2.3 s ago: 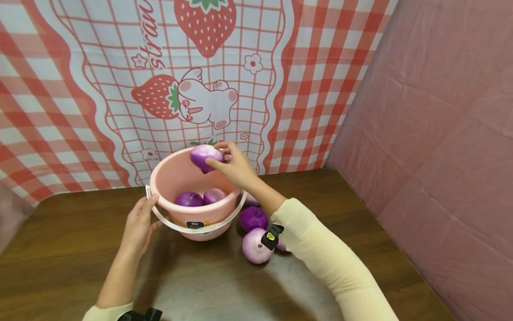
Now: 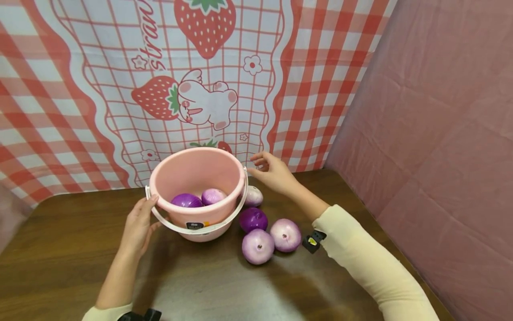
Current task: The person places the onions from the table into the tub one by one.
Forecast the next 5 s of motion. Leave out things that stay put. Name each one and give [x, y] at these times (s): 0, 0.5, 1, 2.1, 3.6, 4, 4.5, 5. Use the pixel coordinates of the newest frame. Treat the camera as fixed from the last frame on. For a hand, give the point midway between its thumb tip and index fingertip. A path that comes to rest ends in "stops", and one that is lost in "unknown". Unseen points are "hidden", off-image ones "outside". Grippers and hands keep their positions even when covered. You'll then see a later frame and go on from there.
large purple and white onion: [285, 235] [285, 235] [285, 235] [286, 234] [286, 234] [289, 226] [290, 215] [291, 206]
right hand: [254, 164] [265, 183] [275, 205] [285, 229] [285, 231] [287, 223] [289, 212] [290, 202]

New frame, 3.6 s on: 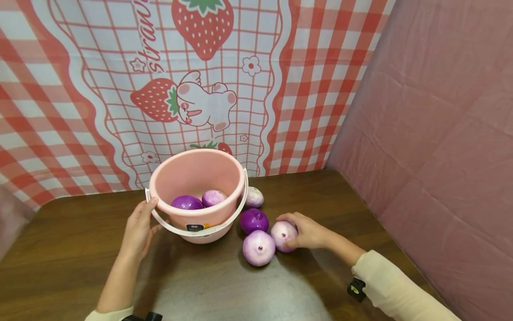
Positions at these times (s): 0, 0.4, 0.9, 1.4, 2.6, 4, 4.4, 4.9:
large purple and white onion: [285, 235] [288, 228] [288, 216] [289, 208] [281, 194] [266, 180] [258, 177] [247, 173]
right hand: [286, 232] [288, 224] [289, 213] [290, 203] [282, 189] [268, 175] [260, 171] [248, 167]

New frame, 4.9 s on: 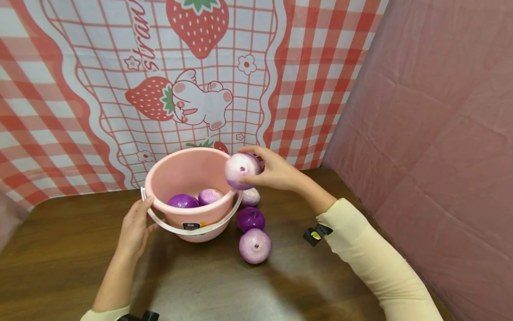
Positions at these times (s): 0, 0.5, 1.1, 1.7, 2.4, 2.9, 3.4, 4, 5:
large purple and white onion: [242, 171] [232, 169] [219, 172] [212, 171] [203, 169] [195, 184] stops
right hand: [244, 165] [235, 164] [223, 164] [215, 165] [205, 164] [203, 159] [209, 156] [222, 149] [241, 153]

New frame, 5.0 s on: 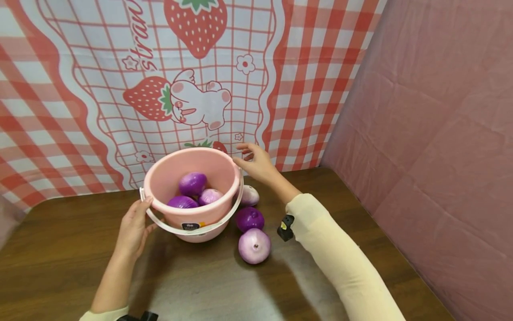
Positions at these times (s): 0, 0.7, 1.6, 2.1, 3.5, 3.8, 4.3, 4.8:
right hand: [240, 153] [248, 159] [255, 174] [255, 183] [253, 193] stops

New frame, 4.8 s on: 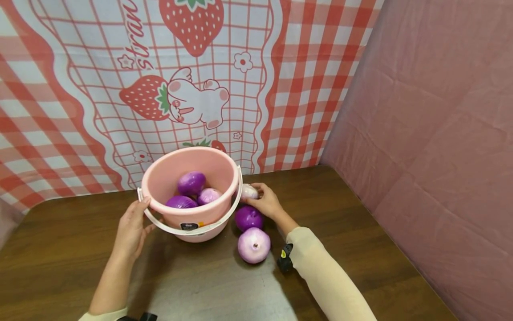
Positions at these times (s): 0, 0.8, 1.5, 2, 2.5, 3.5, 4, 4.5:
pale lilac and white onion: [248, 193] [253, 183] [261, 176] [263, 173] [264, 168] [260, 159] [254, 157] [248, 154]
right hand: [253, 192] [260, 182] [271, 175] [273, 174] [275, 169] [270, 160] [265, 157] [260, 156]

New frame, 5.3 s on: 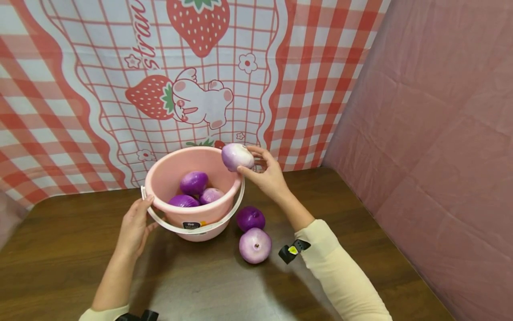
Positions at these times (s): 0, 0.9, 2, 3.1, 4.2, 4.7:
pale lilac and white onion: [237, 158] [227, 161] [215, 194] stops
dark purple onion: [251, 218] [251, 218] [251, 218] [250, 218] [255, 211] [260, 194]
right hand: [248, 158] [238, 161] [248, 167] [258, 210] [259, 205] [266, 188]

